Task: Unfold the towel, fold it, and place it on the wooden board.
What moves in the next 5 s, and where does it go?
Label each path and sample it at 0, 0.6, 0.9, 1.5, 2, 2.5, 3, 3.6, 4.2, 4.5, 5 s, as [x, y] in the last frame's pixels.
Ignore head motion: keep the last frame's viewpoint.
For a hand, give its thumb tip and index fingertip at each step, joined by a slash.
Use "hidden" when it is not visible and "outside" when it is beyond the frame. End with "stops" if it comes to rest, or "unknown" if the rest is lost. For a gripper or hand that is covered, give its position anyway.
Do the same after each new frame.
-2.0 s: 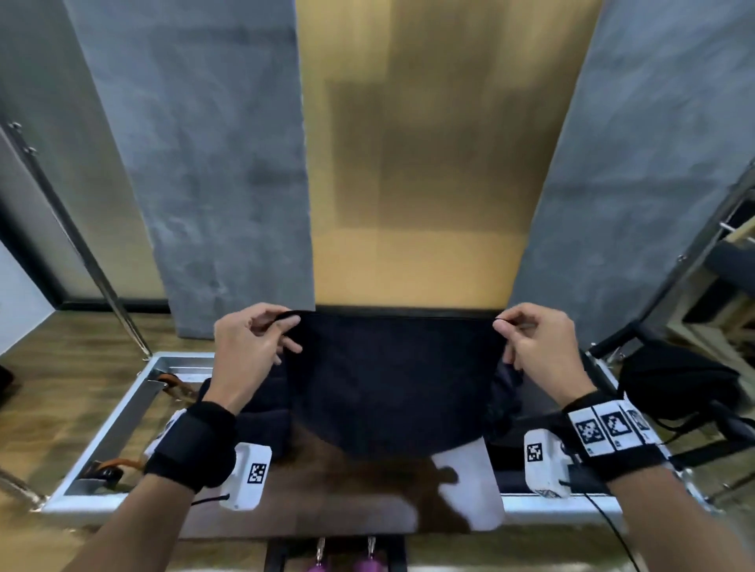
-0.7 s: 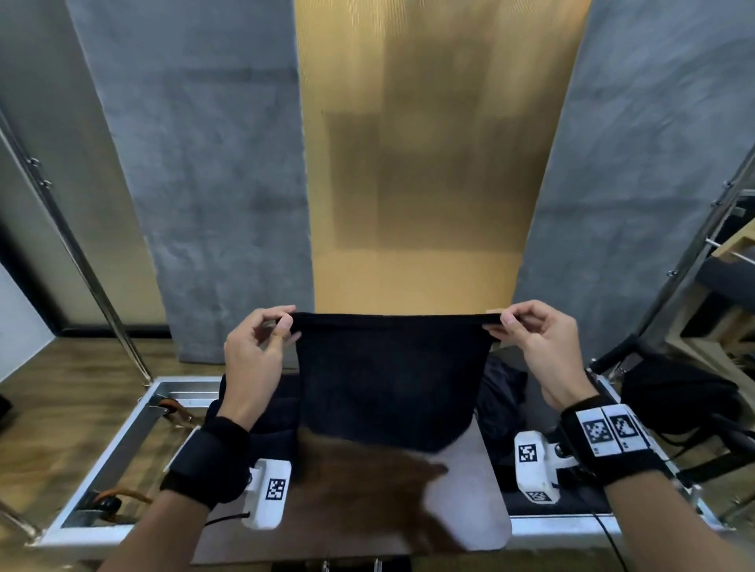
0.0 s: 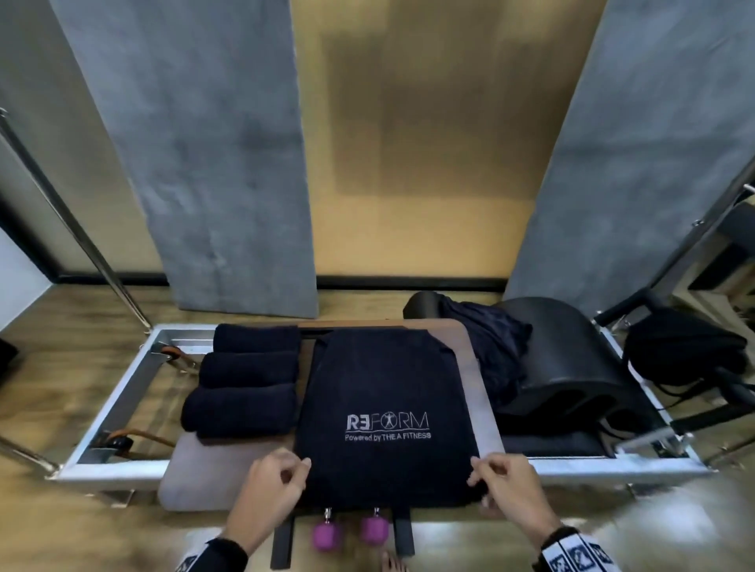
left hand: [309, 458]/[295, 488] [401, 404]/[387, 365] [396, 427]/[392, 353] [395, 427]/[392, 353] [404, 429]/[397, 354] [344, 338]/[341, 345] [324, 334]/[321, 337] [355, 343]/[357, 348] [370, 473]/[363, 434] [331, 517]/[353, 450] [321, 422]/[326, 414]
right hand: [474, 458]/[474, 482] [458, 357]/[451, 355] [449, 347]/[446, 345] [465, 325]/[462, 328] [460, 332]/[461, 333] [423, 361]/[421, 370] [423, 360]/[423, 371] [423, 358]/[422, 364] [428, 470]/[428, 437] [474, 519]/[440, 454] [473, 430]/[469, 421]

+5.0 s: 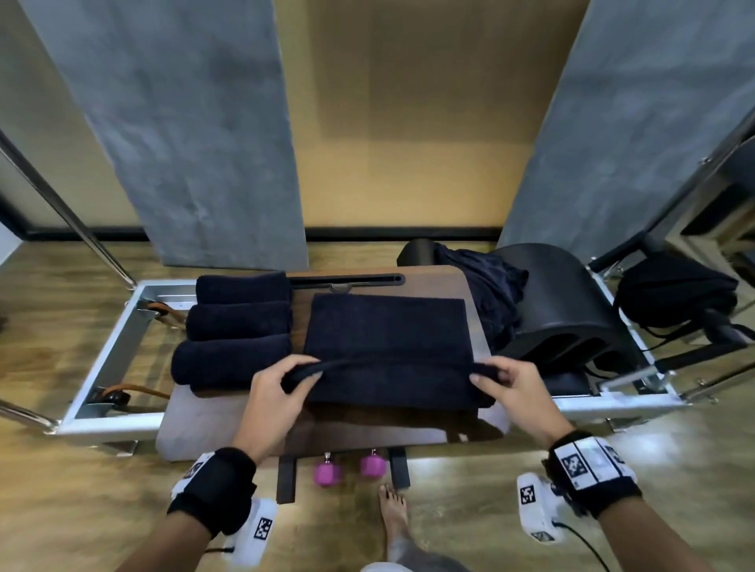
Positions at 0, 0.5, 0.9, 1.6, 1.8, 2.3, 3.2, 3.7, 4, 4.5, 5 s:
left hand: [318, 371]/[323, 364] [333, 293]/[327, 285] [401, 336]/[398, 341] [390, 429]/[384, 388] [371, 447]/[370, 418] [356, 404]/[361, 415] [365, 393]/[360, 396] [383, 392]/[375, 389] [377, 389]/[376, 382] [372, 366]/[366, 355] [364, 353]/[362, 352]
right hand: [474, 375]/[469, 366] [462, 300]/[466, 294] [446, 318]/[437, 316] [420, 430]/[408, 412] [420, 445]/[411, 421] [418, 440]/[411, 409] [431, 414]/[418, 405] [430, 412]/[418, 401] [430, 389]/[411, 369] [412, 373]/[405, 366] [397, 377]/[402, 351]

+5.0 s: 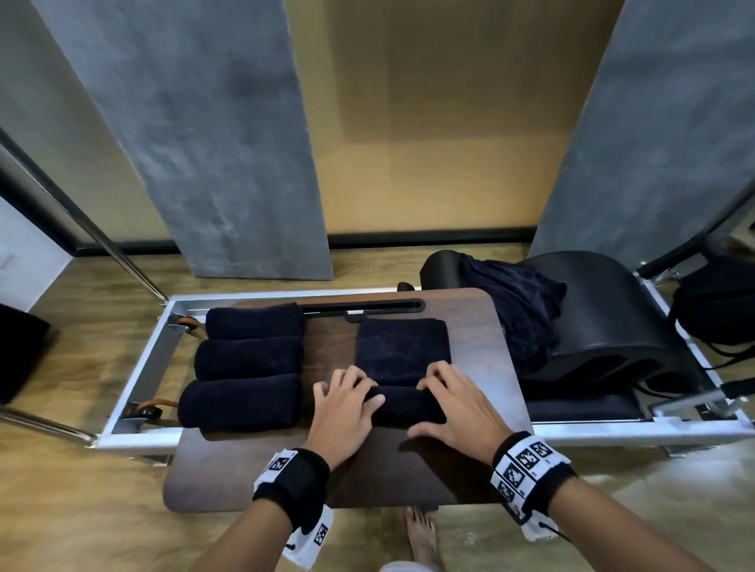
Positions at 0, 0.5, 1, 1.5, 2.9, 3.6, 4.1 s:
dark navy towel with white logo: [402, 375] [406, 370] [408, 355] [411, 344] [241, 451] stops
left hand: [378, 393]/[376, 390] [390, 397]/[373, 364] [374, 343]/[366, 336] [386, 315]/[366, 329] [188, 434]/[173, 436] [181, 435]/[185, 447] [214, 442]/[186, 442]
right hand: [413, 423]/[420, 392] [433, 372]/[430, 363] [433, 370]/[434, 335] [437, 319]/[450, 342] [266, 445]/[286, 427] [266, 441]/[282, 457] [255, 439]/[262, 463]

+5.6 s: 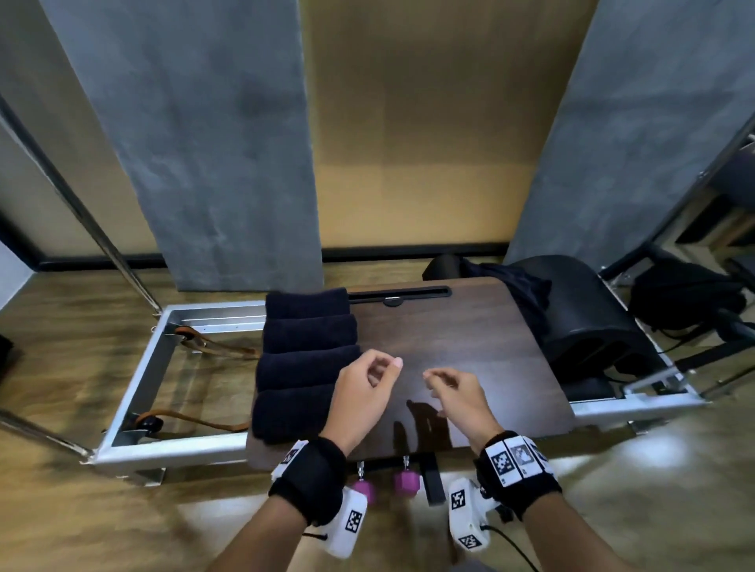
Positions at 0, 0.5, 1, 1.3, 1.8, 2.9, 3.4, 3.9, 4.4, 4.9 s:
dark navy towel with white logo: [519, 291] [519, 291] [519, 291] [518, 290] [555, 267] [681, 467] [715, 530] [693, 555] [670, 533] [650, 559]
left hand: [404, 359]/[403, 367] [524, 300]/[525, 303] [539, 274]/[539, 276] [543, 265]/[544, 267] [560, 263]/[546, 251] [691, 350]/[701, 357] [739, 473]/[709, 444] [692, 396]/[726, 416] [659, 495]/[632, 459] [524, 448]/[541, 452]
right hand: [429, 371]/[426, 374] [543, 300]/[536, 306] [549, 305]/[544, 307] [544, 309]/[548, 304] [558, 235]/[556, 236] [728, 428]/[731, 367] outside [736, 446]/[732, 423] outside outside/[753, 388]

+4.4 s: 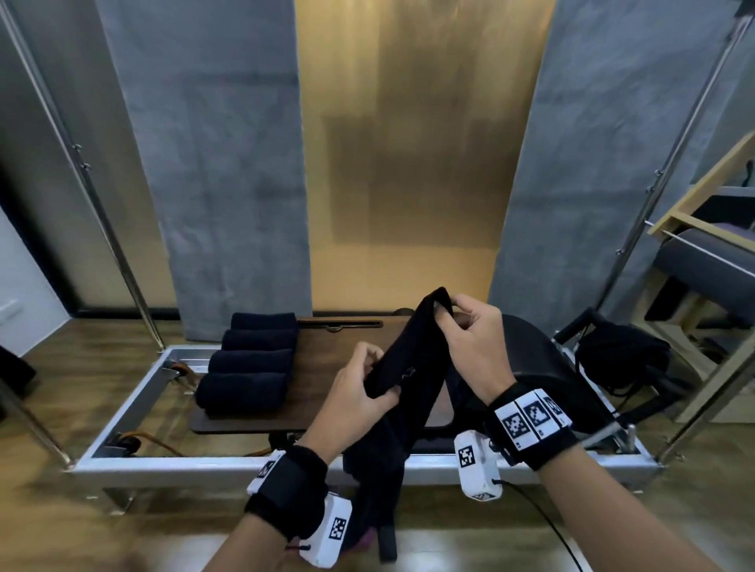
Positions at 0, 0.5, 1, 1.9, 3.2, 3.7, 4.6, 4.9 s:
dark navy towel with white logo: [401, 407] [397, 431] [390, 432] [383, 416] [377, 373] [376, 374] [375, 370] [373, 376]
left hand: [399, 386]/[385, 364] [327, 357]/[335, 358] [288, 355]/[285, 344] [295, 337]/[294, 343] [327, 310]/[324, 313] [332, 386]/[332, 392] [352, 321]/[353, 325] [344, 357]/[335, 358]
right hand: [434, 300]/[428, 314] [455, 305]/[447, 321] [478, 319]/[475, 340] [467, 323]/[473, 350] [425, 322]/[425, 318] [425, 396]/[428, 395] [395, 322]/[397, 325] [411, 357]/[417, 354]

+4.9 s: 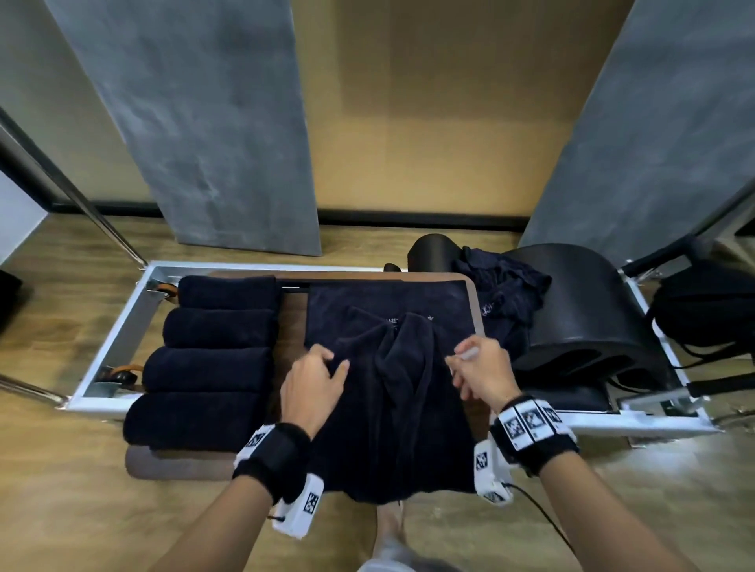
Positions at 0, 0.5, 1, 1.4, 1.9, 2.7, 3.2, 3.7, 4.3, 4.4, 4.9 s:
dark navy towel with white logo: [389, 389] [394, 396] [388, 392] [388, 389] [391, 359] [392, 333] [390, 332] [393, 322] [406, 377] [390, 404] [390, 355]
left hand: [346, 360]/[333, 356] [316, 371]/[312, 370] [363, 498]/[349, 443] [327, 465]/[331, 464] [305, 350]/[310, 350] [318, 286]/[317, 285] [316, 286]/[314, 289] [298, 279]/[296, 277] [223, 245]/[210, 259] [215, 244]/[207, 257] [185, 285]/[184, 284]
right hand: [447, 360]/[457, 356] [478, 365]/[484, 369] [445, 458]/[451, 448] [442, 484]/[448, 452] [481, 388]/[477, 383] [456, 288]/[460, 283] [464, 286]/[464, 283] [524, 275]/[517, 271] [630, 276]/[622, 274] [621, 280]/[613, 274] [601, 296]/[595, 304]

